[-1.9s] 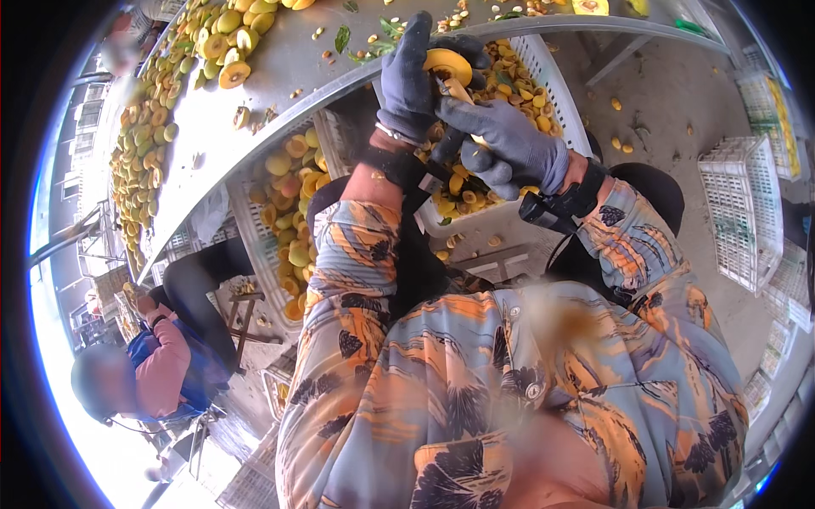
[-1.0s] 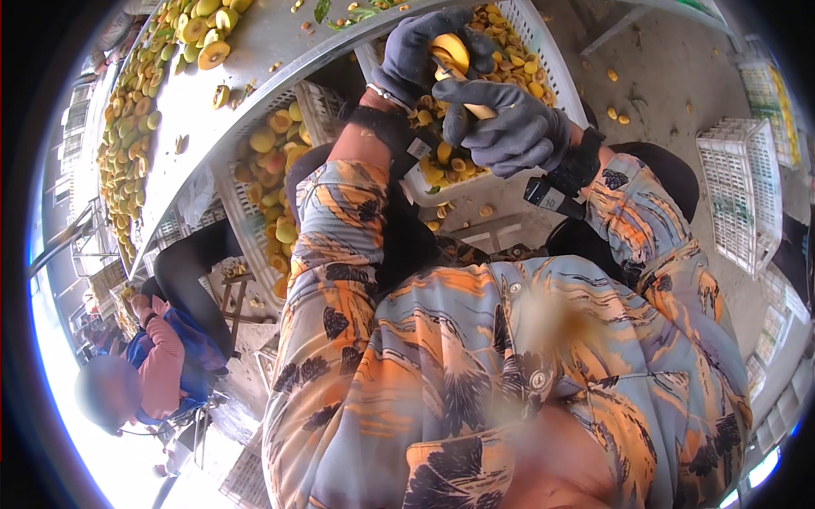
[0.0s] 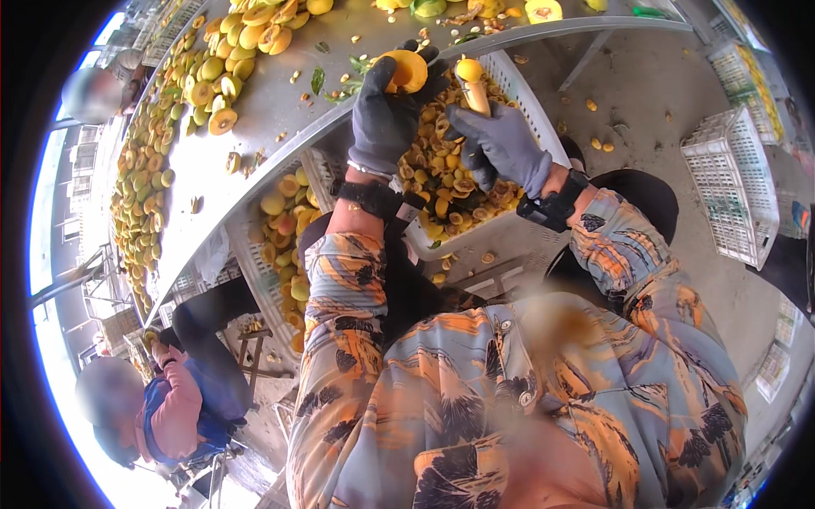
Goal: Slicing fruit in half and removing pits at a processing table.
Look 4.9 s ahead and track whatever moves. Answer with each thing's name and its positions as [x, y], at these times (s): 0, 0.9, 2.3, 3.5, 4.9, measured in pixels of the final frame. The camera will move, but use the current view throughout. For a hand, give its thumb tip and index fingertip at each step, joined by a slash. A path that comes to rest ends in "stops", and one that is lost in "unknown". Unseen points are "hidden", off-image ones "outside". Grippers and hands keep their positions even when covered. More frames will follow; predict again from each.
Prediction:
wooden-handled pitting knife: [475, 95] [470, 116] [564, 42] [543, 47] [482, 46]
yellow peach half: [405, 71] [423, 90] hidden hidden hidden
left hand: [385, 63]/[414, 48] [442, 92]/[425, 83] [480, 203]/[503, 188] [459, 142]/[467, 127] [461, 87]/[464, 40]
right hand: [453, 111]/[458, 131] [461, 134]/[472, 137] [548, 46]/[540, 54] [527, 51]/[523, 66] [462, 55]/[466, 49]

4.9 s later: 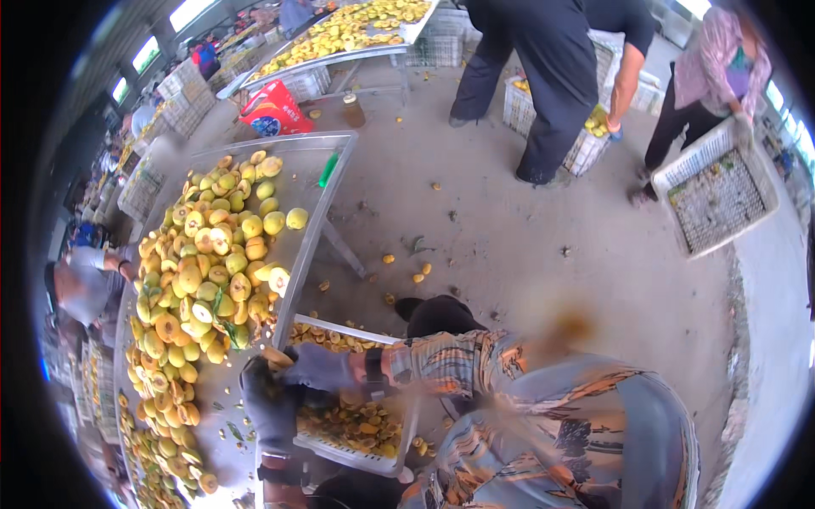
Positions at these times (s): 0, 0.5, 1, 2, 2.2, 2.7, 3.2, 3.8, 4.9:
wooden-handled pitting knife: [276, 356] [276, 410] [295, 403] [307, 404] [307, 405] [296, 413] [298, 418] [308, 410] [300, 413]
yellow peach half: hidden [273, 443] [275, 414] [272, 406] [273, 405] [277, 413] [281, 402] stops
left hand: [294, 388]/[265, 366] [282, 446]/[282, 426] [267, 419]/[266, 394] [287, 395]/[263, 389] [285, 396]/[261, 390] [270, 410]/[261, 396] [265, 398]/[265, 389] [292, 394]/[271, 386] [254, 400]/[277, 388]
right hand: [272, 377]/[274, 364] [279, 425]/[268, 416] [298, 418]/[303, 411] [311, 423]/[317, 416] [312, 425]/[318, 420] [308, 432]/[325, 433] [308, 436]/[326, 445] [314, 429]/[324, 431] [309, 428]/[333, 438]

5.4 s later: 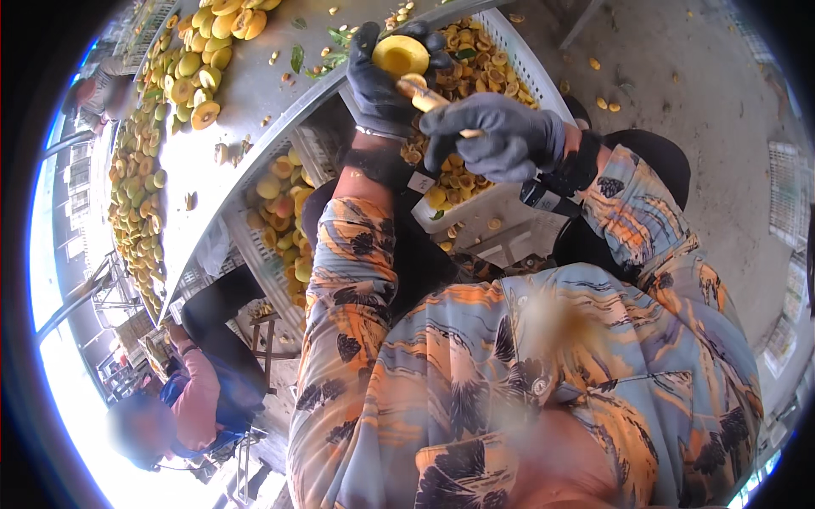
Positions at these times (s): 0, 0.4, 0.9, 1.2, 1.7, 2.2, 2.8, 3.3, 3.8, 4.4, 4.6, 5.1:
wooden-handled pitting knife: [428, 98] [471, 92] [451, 58] [464, 55] [452, 34] [413, 74] [427, 91] [435, 63] [450, 48] [460, 27] [435, 37] [447, 88]
yellow peach half: [400, 59] [289, 122] hidden hidden hidden hidden hidden hidden hidden hidden hidden hidden
yellow-green peach half: hidden hidden hidden hidden [342, 20] [382, 61] [384, 60] [360, 61] hidden hidden hidden hidden
yellow peach half: hidden hidden hidden hidden hidden hidden hidden hidden hidden outside [363, 11] [409, 45]
green leafy sprig: hidden outside outside outside outside outside outside outside outside outside outside [443, 24]
left hand: [364, 27]/[422, 23] [296, 118]/[280, 89] [360, 4]/outside outside [353, 29]/outside [395, 60]/[386, 39] [424, 62]/[409, 36] [344, 45]/[368, 35] unknown
right hand: [438, 98]/[444, 163] [472, 109]/[480, 112] [445, 76]/[454, 83] [455, 66]/[464, 79] [438, 51]/[434, 58] [405, 97]/[418, 97] [419, 115]/[434, 98] [416, 85]/[421, 95] [432, 53]/[436, 73] [425, 59]/[435, 52] [414, 62]/[414, 64] [423, 100]/[432, 98]

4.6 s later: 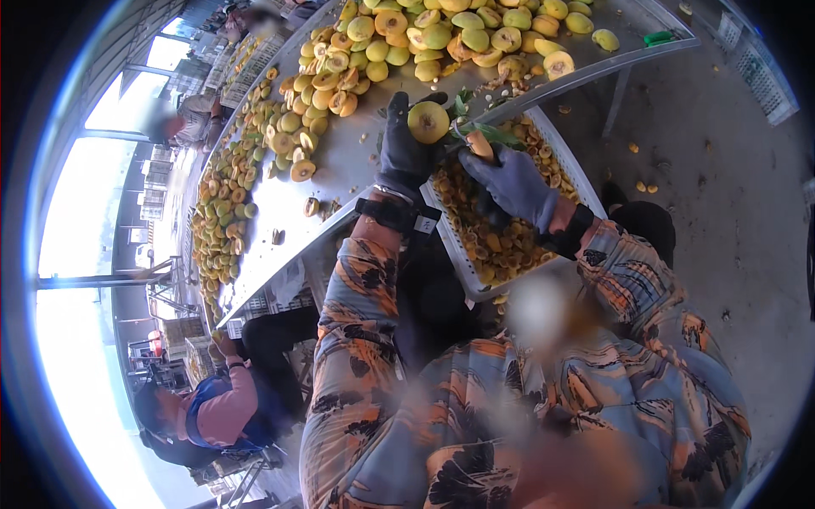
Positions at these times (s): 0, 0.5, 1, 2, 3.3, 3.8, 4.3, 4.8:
wooden-handled pitting knife: [480, 145] [491, 186] [487, 186] [470, 182] [483, 195] [475, 201] [490, 201] [492, 150]
yellow peach half: [428, 122] [461, 153] [454, 153] [462, 167] [480, 177] [471, 177] [446, 152] [455, 148]
green leafy sprig: [463, 112] [485, 135] [481, 138] [488, 178] hidden hidden [484, 175] hidden
left hand: [426, 111]/[437, 103] [491, 159]/[465, 130] [482, 154]/[453, 129] [452, 149]/[463, 142] [468, 147]/[483, 150] [459, 148]/[466, 150] [425, 130]/[455, 126] [449, 149]/[459, 133]
right hand: [465, 166]/[466, 166] [472, 195]/[481, 193] [468, 197]/[478, 186] [460, 205]/[470, 229] [486, 218]/[464, 233] [493, 228]/[457, 214] [474, 209]/[481, 248] [470, 164]/[474, 178]

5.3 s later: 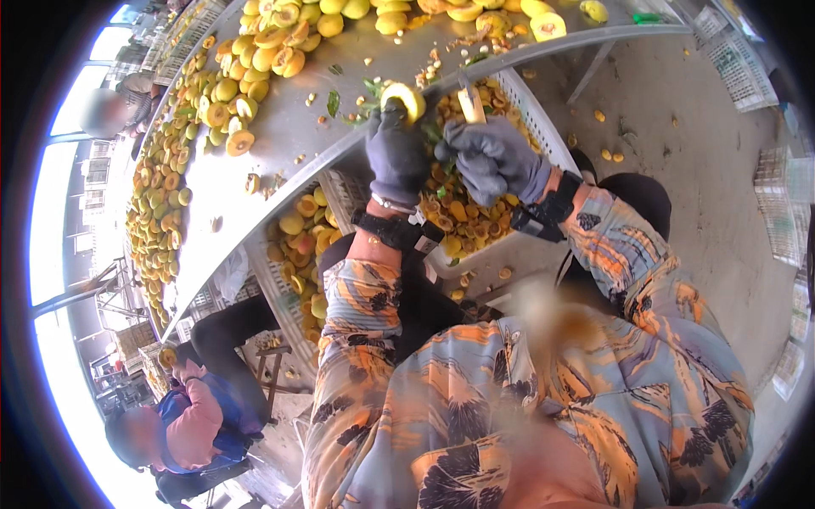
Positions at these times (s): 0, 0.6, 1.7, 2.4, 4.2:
wooden-handled pitting knife: [471, 106] [470, 123] [535, 55] [448, 108] [447, 136]
yellow peach half: hidden hidden [446, 34] [422, 103] [432, 118]
peach pit with yellow flesh: hidden hidden hidden [429, 103] [430, 123]
left hand: [424, 109]/[428, 95] [284, 160]/[268, 149] [466, 33]/[459, 18] [410, 102]/[426, 82] [411, 88]/[445, 98]
right hand: [466, 129]/[459, 149] [461, 136]/[465, 143] [512, 63]/[502, 69] [438, 130]/[444, 143] [442, 165]/[444, 175]

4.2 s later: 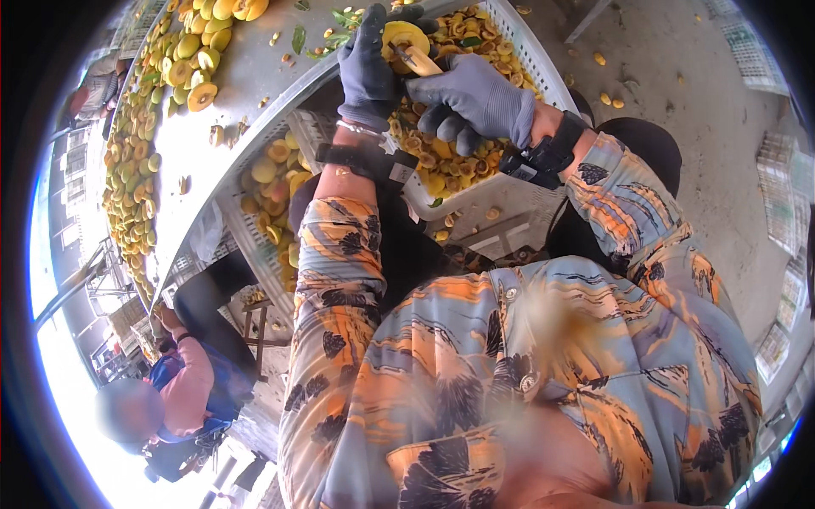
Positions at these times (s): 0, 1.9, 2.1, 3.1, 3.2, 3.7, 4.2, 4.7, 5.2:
wooden-handled pitting knife: [422, 62] [438, 109] [449, 80] [443, 75] [454, 71] [453, 56] [473, 48] [470, 25] [465, 67]
yellow peach half: [404, 43] [400, 25] [370, 22] [368, 75] [282, 122] hidden hidden hidden hidden
yellow peach half: hidden hidden hidden hidden hidden hidden outside [402, 7] [395, 50]
peach pit with yellow flesh: [401, 48] [428, 84] [433, 56] hidden hidden hidden hidden hidden hidden
left hand: [378, 11]/[419, 20] [417, 23]/outside [365, 10]/outside [398, 65]/[384, 60] [311, 107]/[303, 100] outside outside outside [381, 29]/[396, 34]
right hand: [414, 95]/[419, 107] [425, 136]/[435, 156] [443, 103]/[450, 120] [464, 91]/[471, 87] [465, 89]/[473, 87] [453, 80]/[460, 69] [472, 75]/[475, 61] [462, 45]/[471, 60] [460, 92]/[481, 87]

